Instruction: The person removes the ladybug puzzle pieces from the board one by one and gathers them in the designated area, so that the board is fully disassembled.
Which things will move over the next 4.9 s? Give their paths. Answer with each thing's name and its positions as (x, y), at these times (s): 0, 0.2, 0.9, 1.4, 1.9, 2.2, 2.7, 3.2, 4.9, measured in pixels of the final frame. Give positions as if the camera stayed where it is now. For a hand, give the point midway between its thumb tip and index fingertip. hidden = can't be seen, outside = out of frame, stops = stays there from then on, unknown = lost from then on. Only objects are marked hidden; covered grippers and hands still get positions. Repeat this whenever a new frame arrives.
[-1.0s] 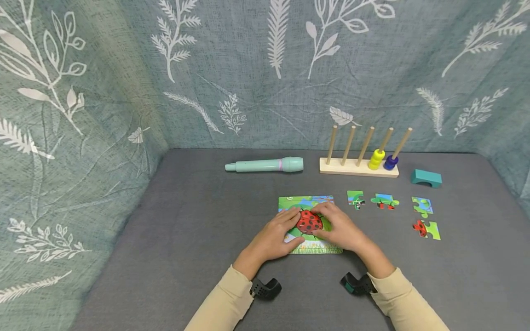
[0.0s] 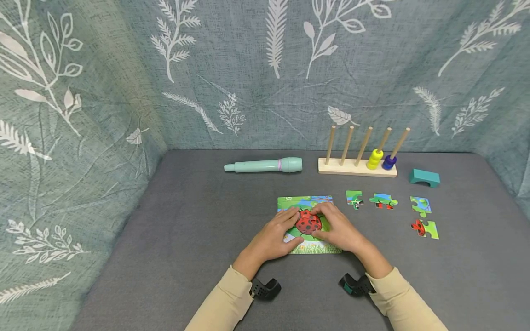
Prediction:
red spotted ladybug body puzzle piece: (308, 221) (308, 221) (309, 221) (309, 218) (310, 217) (314, 215) (341, 214) (376, 216) (390, 222)
right hand: (300, 222) (300, 222) (300, 219) (301, 218) (301, 216) (305, 212) (332, 212) (364, 215) (380, 218)

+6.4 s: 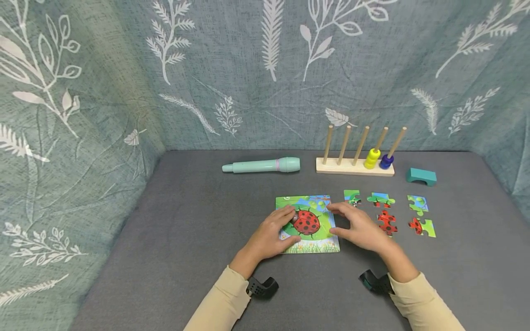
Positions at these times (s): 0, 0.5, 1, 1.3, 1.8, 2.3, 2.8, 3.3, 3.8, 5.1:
green ladybug head puzzle piece: (292, 220) (292, 220) (292, 220) (288, 221) (288, 220) (287, 219) (287, 218) (293, 216) (318, 213) (356, 216)
left hand: (286, 223) (280, 219) (278, 219) stops
right hand: (316, 217) (288, 217) (281, 219) (281, 222) (281, 222) (280, 221) (280, 219) (286, 215) (309, 212) (345, 214)

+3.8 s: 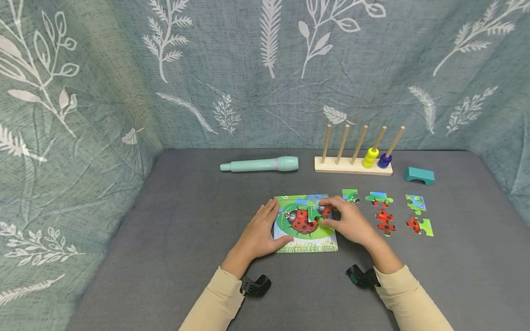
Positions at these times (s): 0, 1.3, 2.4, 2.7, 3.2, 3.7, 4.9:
green ladybug head puzzle piece: (317, 213) (355, 215) stops
right hand: (308, 211) (343, 213) (324, 221) (314, 230) stops

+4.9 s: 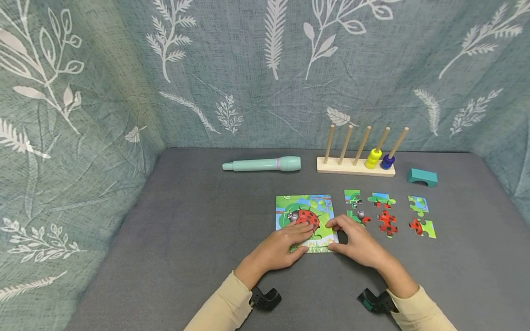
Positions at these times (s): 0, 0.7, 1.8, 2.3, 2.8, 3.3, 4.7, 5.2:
light green and white corner puzzle piece: (328, 238) (346, 229) (426, 246) (432, 254) (431, 255) (431, 254) hidden (432, 256)
right hand: (315, 234) (334, 227) (411, 243) (417, 252) (416, 254) (416, 252) (375, 240) (335, 235)

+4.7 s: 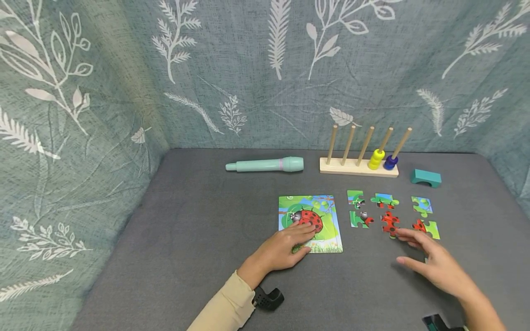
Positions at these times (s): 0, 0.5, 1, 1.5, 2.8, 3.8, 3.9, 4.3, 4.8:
green and white two-tab edge puzzle piece: (313, 244) (313, 244) (313, 244) (313, 244) (311, 242) (312, 240) (312, 240) (317, 237) (335, 238)
left hand: (302, 238) (302, 237) (298, 234) (291, 233) stops
right hand: (379, 241) (338, 235) (307, 234) (301, 235) (302, 237) (303, 236) (304, 236) (308, 232) (326, 235)

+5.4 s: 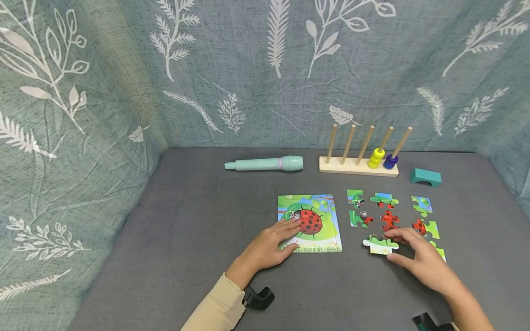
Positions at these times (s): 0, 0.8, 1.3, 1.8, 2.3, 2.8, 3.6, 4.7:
green and white two-tab edge puzzle piece: (381, 246) (399, 254) stops
right hand: (369, 242) (385, 250) (386, 250) (384, 246) (375, 241) (345, 237) (289, 231) (285, 236)

